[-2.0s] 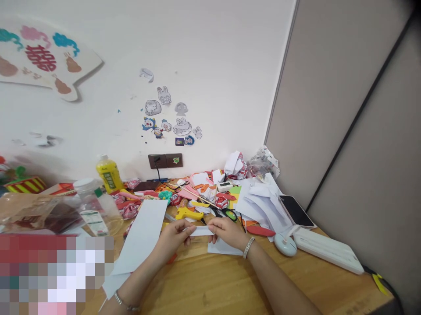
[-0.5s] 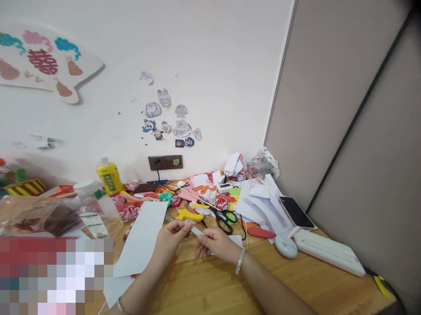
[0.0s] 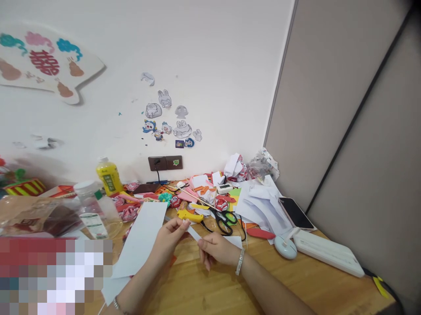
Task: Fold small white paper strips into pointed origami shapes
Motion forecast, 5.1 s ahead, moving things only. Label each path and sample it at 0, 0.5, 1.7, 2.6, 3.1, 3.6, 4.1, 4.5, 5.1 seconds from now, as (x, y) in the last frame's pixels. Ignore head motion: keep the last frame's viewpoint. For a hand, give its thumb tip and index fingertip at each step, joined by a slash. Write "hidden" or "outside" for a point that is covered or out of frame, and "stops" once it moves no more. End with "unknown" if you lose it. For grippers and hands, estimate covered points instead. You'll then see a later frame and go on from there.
narrow folded white paper strip: (194, 234) (192, 229) (184, 225) (210, 220) (207, 215) stops
white paper strip with center crease: (227, 243) (227, 243) (227, 243) (227, 243) (222, 252) (222, 251) (213, 237) (201, 243) (198, 248)
flat white paper strip: hidden hidden hidden hidden hidden hidden (226, 253) (218, 249) (218, 249)
left hand: (190, 220)/(189, 228) (193, 222)/(196, 221) (189, 218)/(189, 228) (186, 219)/(187, 226) (190, 220)/(190, 228) (194, 222)/(195, 233) (207, 234)/(209, 231) (209, 234)/(211, 230) (209, 235)/(206, 237)
right hand: (198, 240)/(201, 261) (194, 240)/(196, 263) (198, 229)/(201, 243) (215, 244)/(217, 244) (213, 240)/(216, 239) (211, 252)/(217, 248) (211, 222)/(214, 230) (204, 227)/(204, 231) (204, 228)/(205, 232)

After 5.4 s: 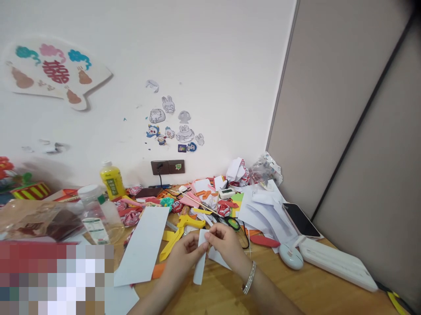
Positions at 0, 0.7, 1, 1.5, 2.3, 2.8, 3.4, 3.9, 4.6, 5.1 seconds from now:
white paper strip with center crease: (201, 257) (200, 262) (200, 263) (201, 264) (205, 251) (210, 241) (212, 240) (204, 246) (208, 252) (199, 254)
left hand: (212, 242)/(209, 245) (206, 236)/(205, 248) (203, 235)/(203, 241) (203, 235)/(200, 247) (207, 240)/(201, 254) (211, 244)/(204, 256) (211, 242)/(206, 258) (204, 237)/(206, 248) (210, 244)/(214, 237) (202, 236)/(198, 249)
right hand: (206, 234)/(209, 239) (205, 234)/(208, 241) (204, 236)/(209, 244) (205, 236)/(209, 243) (213, 227)/(217, 236) (220, 220)/(222, 229) (220, 220)/(223, 229) (212, 226)/(213, 235) (207, 230)/(209, 234) (205, 232)/(203, 239)

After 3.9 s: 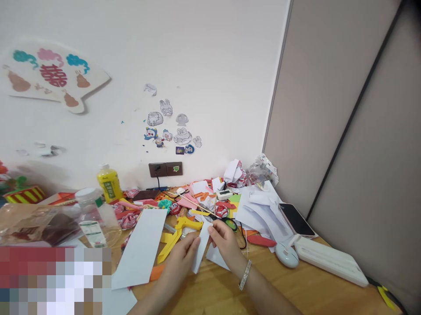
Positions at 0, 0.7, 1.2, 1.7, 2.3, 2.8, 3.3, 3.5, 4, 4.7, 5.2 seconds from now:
white paper strip with center crease: (201, 247) (206, 252) (197, 254) (195, 257) (198, 262) (199, 261) (199, 264) (199, 264) (197, 264) (194, 261) (192, 264)
left hand: (201, 238)/(203, 248) (208, 245)/(212, 237) (200, 237)/(196, 250) (201, 237)/(200, 248) (203, 238)/(206, 247) (203, 239)/(206, 246) (204, 240)/(207, 252) (205, 240)/(207, 252) (202, 239)/(205, 248) (200, 238)/(200, 248) (199, 236)/(202, 240)
right hand: (209, 227)/(211, 236) (205, 230)/(207, 235) (203, 233)/(201, 240) (203, 235)/(200, 239) (201, 239)/(203, 236) (204, 235)/(204, 240) (205, 239)/(204, 240) (205, 240)/(204, 241) (204, 238)/(203, 240) (204, 236)/(204, 243) (201, 242)/(206, 252)

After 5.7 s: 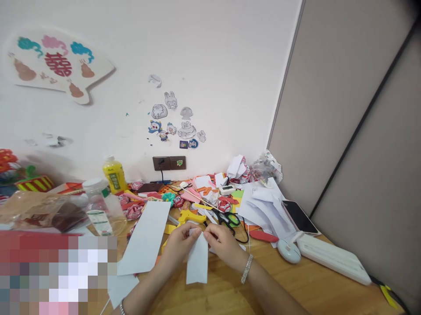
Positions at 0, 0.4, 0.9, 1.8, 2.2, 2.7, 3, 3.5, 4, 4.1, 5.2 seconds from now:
white paper strip with center crease: (198, 257) (202, 257) (201, 257) (201, 262) (200, 264) (206, 258) (207, 248) (203, 218) (203, 216) (203, 217) (207, 216)
left hand: (201, 228)/(201, 235) (201, 228)/(200, 239) (201, 229)/(203, 240) (203, 231)/(202, 242) (203, 231)/(203, 241) (201, 232)/(201, 242) (201, 233)/(203, 241) (198, 224)/(195, 228) (202, 226)/(198, 231) (203, 227)/(200, 232) (207, 233)/(199, 235)
right hand: (205, 233)/(208, 242) (205, 235)/(206, 242) (204, 237)/(206, 243) (203, 238)/(207, 245) (203, 237)/(206, 245) (205, 235)/(202, 241) (206, 232)/(204, 236) (204, 237)/(200, 235) (203, 235)/(203, 237) (204, 234)/(204, 234) (206, 231)/(206, 228)

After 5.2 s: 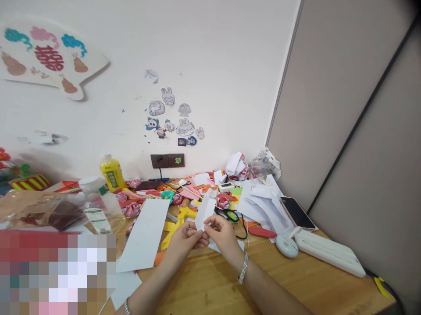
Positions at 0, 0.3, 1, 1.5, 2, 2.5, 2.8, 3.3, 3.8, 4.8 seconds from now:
white paper strip with center crease: (206, 213) (205, 214) (202, 214) (203, 219) (204, 237) (203, 242) (206, 243) stops
left hand: (206, 230)/(198, 232) (207, 230)/(201, 234) (204, 227)/(198, 234) (204, 226)/(202, 235) (204, 228)/(201, 230) (198, 221)/(199, 227) (201, 223)/(200, 230) (201, 224)/(202, 230) (204, 226)/(201, 233) (203, 229)/(202, 235)
right hand: (205, 228)/(205, 224) (207, 229)/(204, 224) (203, 230)/(204, 218) (210, 222)/(208, 213) (206, 227)/(200, 222) (206, 228)/(195, 223) (206, 227)/(199, 227) (208, 228)/(199, 227) (205, 228)/(203, 231) (205, 227)/(204, 233)

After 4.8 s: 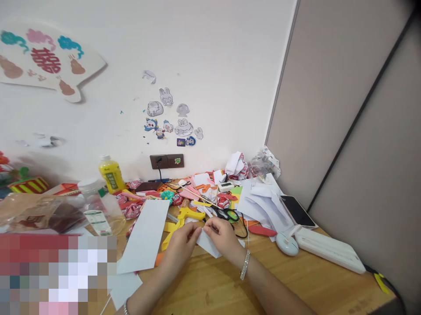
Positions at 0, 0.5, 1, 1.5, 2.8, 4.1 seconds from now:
white paper strip with center crease: (209, 243) (207, 239) (201, 215) (200, 218) (202, 216) (207, 223)
left hand: (203, 229)/(202, 235) (202, 228)/(202, 238) (199, 223)/(195, 229) (202, 225)/(198, 234) (205, 226)/(197, 222) (202, 226)/(200, 228)
right hand: (205, 227)/(204, 233) (207, 226)/(203, 228) (204, 230)/(198, 229) (201, 236)/(199, 236) (205, 227)/(205, 224) (217, 212)/(213, 209)

